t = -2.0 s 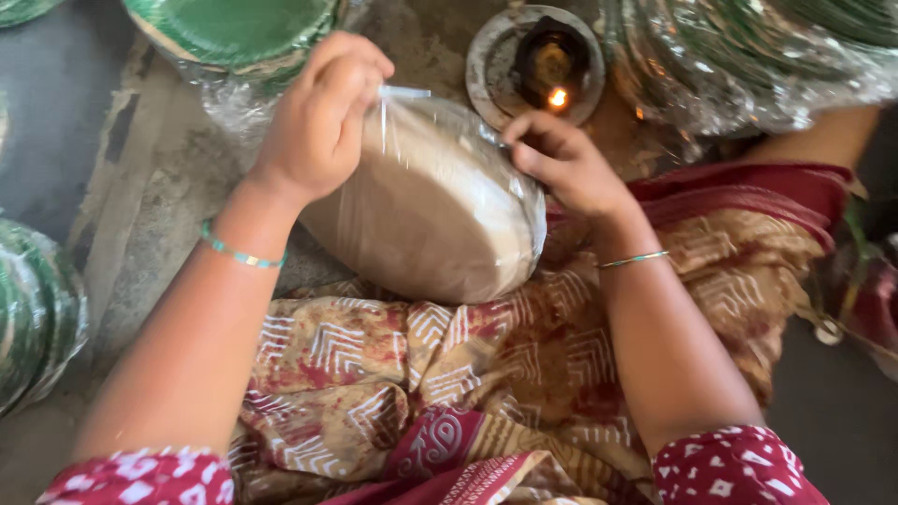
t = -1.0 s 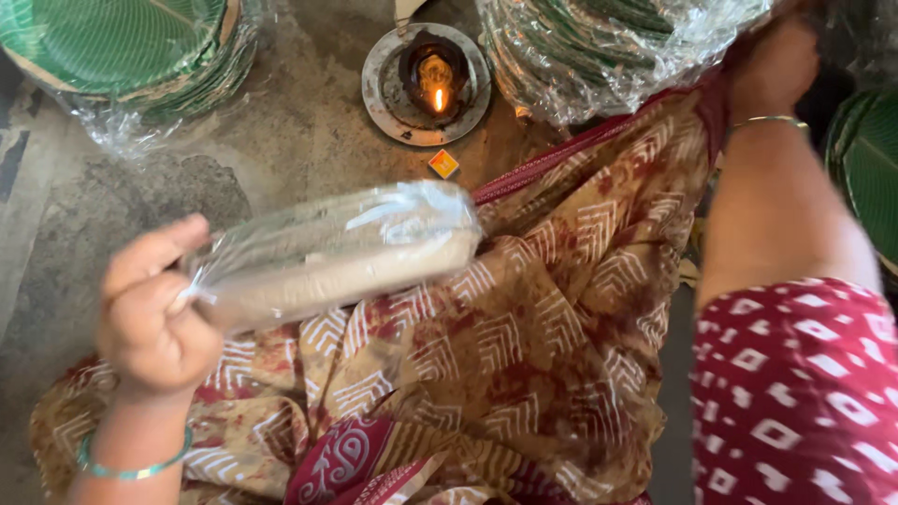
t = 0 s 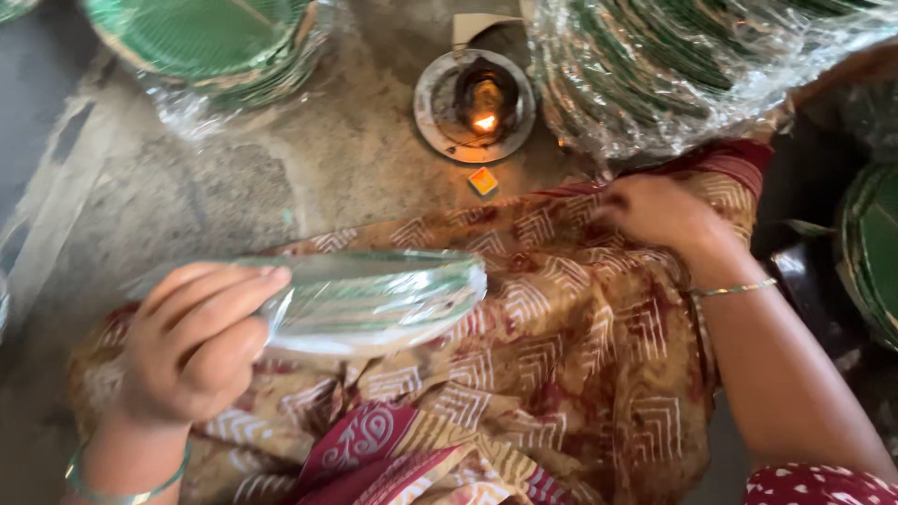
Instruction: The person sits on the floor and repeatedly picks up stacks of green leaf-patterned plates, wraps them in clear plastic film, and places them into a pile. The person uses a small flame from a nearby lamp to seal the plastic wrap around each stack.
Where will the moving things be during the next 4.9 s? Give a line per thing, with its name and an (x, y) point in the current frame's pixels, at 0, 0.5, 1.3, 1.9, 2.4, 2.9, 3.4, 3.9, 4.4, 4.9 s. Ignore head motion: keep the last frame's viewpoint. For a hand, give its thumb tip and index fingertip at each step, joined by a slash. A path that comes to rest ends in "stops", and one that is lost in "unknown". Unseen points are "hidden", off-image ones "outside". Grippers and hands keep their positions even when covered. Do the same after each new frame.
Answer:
plastic-wrapped stack of green plates: (358, 302) (298, 377) (341, 267) (353, 211) (393, 190) (335, 188) (347, 179) (347, 185) (357, 182) (367, 187)
unwrapped stack of green plates: (873, 252) (873, 252) (873, 252) (873, 252) (873, 252) (873, 252) (873, 252) outside (894, 173) (869, 128)
left hand: (266, 314)/(258, 321) (103, 375)/(109, 405) (318, 188)/(305, 178) (217, 137)/(225, 126) (317, 197)/(283, 162) (264, 197)/(241, 121) (294, 201)/(275, 136) (314, 195)/(300, 129) (309, 194)/(292, 126) (305, 194)/(291, 110)
right hand: (601, 213)/(606, 198) (444, 279)/(431, 266) (384, 209)/(374, 190) (418, 123)/(423, 119) (502, 134)/(499, 137) (440, 171)/(443, 153) (733, 170)/(732, 162) outside (888, 254)/(863, 241) (807, 187)/(784, 199)

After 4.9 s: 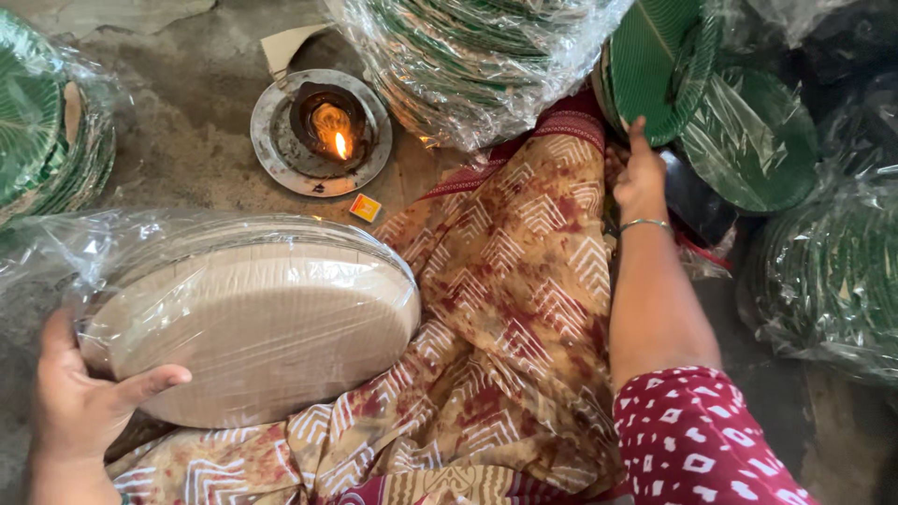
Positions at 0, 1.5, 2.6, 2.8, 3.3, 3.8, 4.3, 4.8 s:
plastic-wrapped stack of green plates: (250, 323) (238, 294) (171, 210) (54, 204) (283, 282) (253, 301) (227, 373) (309, 289)
unwrapped stack of green plates: (659, 63) (600, 144) stops
left hand: (180, 373)/(113, 289) (198, 417)/(122, 364) unknown
right hand: (636, 124)/(624, 137) (353, 311)/(362, 299) (307, 172)/(303, 185) (307, 193)/(297, 195) (351, 184)/(346, 178) (341, 212)/(341, 189) (234, 281)/(226, 267) (366, 178)/(363, 184)

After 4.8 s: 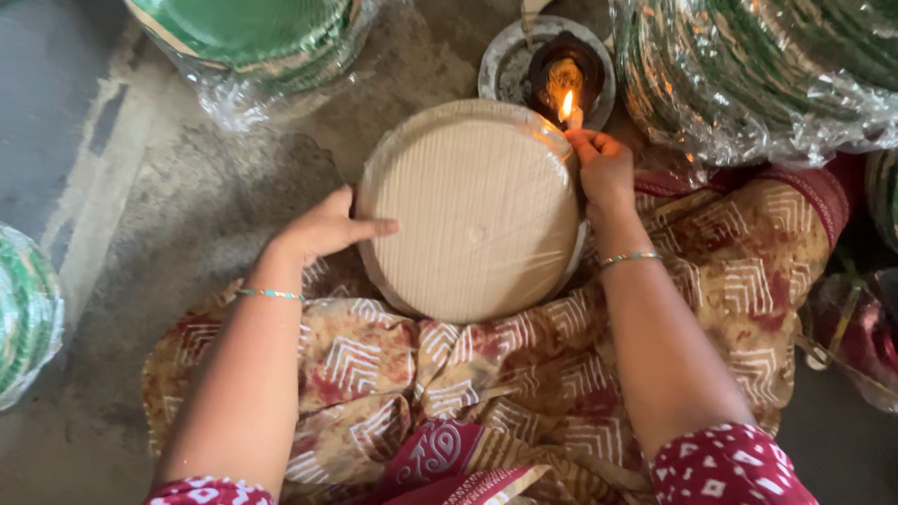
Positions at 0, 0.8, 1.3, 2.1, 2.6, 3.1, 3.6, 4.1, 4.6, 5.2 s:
plastic-wrapped stack of green plates: (473, 210) (200, 191) hidden hidden hidden hidden hidden hidden hidden hidden
plastic-wrapped stack of green plates: (241, 22) (241, 22) (241, 22) (241, 22) outside (285, 100) (367, 285) (399, 277) (401, 271) (434, 262)
brown paper scrap: hidden hidden hidden hidden hidden hidden (471, 269) (479, 257) (493, 245) hidden
left hand: (385, 208)/(360, 186) (212, 258)/(188, 232) unknown
right hand: (573, 129)/(565, 134) (517, 211)/(504, 168) (501, 287)/(495, 269) (487, 301)/(490, 290) (451, 299)/(451, 288) (459, 252)/(472, 205) (437, 326)/(453, 238) (471, 287)/(499, 275) (498, 259)/(522, 262) (481, 260)/(494, 252)

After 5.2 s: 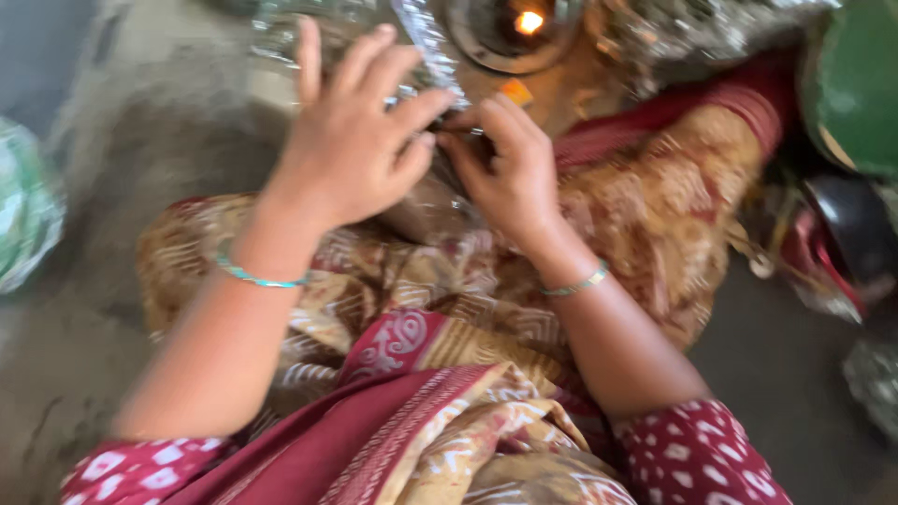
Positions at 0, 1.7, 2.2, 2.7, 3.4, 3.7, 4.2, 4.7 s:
plastic-wrapped stack of green plates: (393, 126) (366, 149) (334, 146) (347, 130) (302, 36) (344, 94) (367, 99) (368, 81)
brown paper scrap: hidden (467, 166) (505, 186) hidden hidden hidden hidden hidden
left hand: (420, 135)/(439, 93) (404, 118)/(399, 117) (309, 84)/(312, 90) unknown
right hand: (442, 137)/(453, 125) (452, 162)/(467, 156) (504, 191)/(498, 183) (434, 217)/(464, 122) (508, 10)/(524, 9) (493, 195)/(488, 186) (431, 160)/(449, 134) (433, 163)/(439, 168)

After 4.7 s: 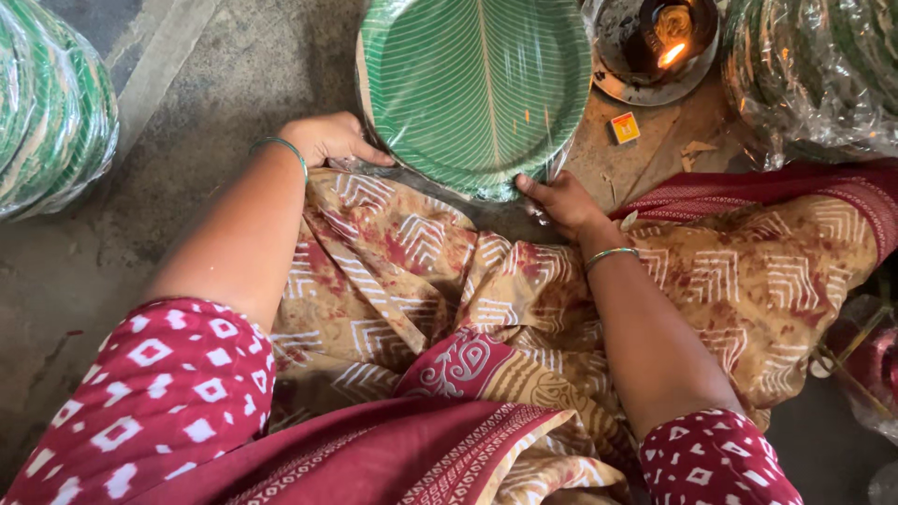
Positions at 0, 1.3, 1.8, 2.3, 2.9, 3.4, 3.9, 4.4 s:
plastic-wrapped stack of green plates: (474, 81) (452, 184) (477, 143) (516, 145) (520, 143) (507, 129) (524, 174) (514, 152)
left hand: (387, 164)/(378, 162) outside outside (489, 14)/(486, 17) (488, 5)/(488, 5) outside (473, 3)/(474, 11) (453, 129)/(424, 107)
right hand: (517, 179)/(519, 184) (655, 75)/(652, 75) (621, 79)/(622, 83) (643, 101)/(654, 97) (645, 96)/(664, 100) (589, 127)/(583, 114) (599, 102)/(613, 94) (644, 116)/(636, 118)

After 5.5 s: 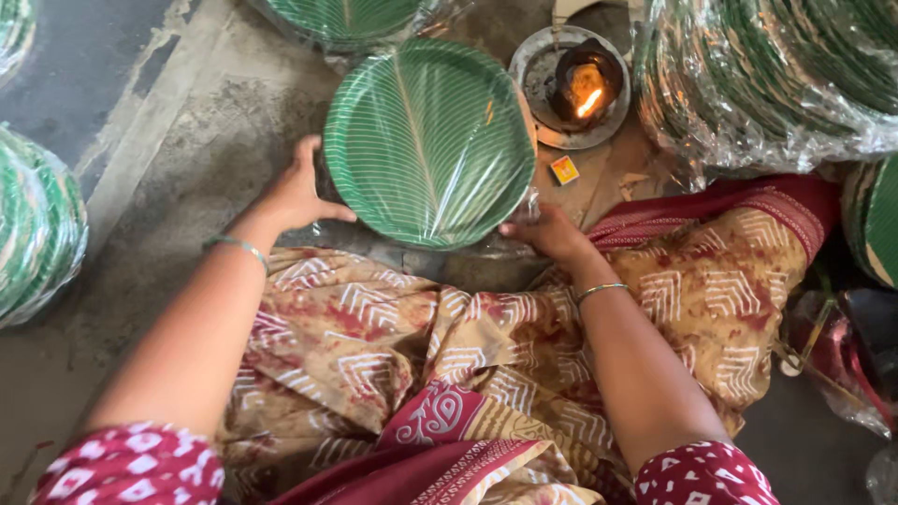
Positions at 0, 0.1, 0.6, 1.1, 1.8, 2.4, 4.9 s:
plastic-wrapped stack of green plates: (429, 143) (431, 147) (483, 234) (434, 152) (475, 185) (487, 221) hidden
left hand: (349, 218)/(327, 153) (354, 228)/(337, 208) (262, 131)/(228, 137) (316, 51)/(313, 44) (398, 92)/(391, 100) (513, 140)/(498, 139) unknown
right hand: (507, 227)/(507, 216) (511, 233)/(510, 236) (607, 198)/(589, 188) (577, 133)/(575, 131) (584, 129)/(596, 126) (534, 157)/(538, 137) (498, 226)/(500, 212)

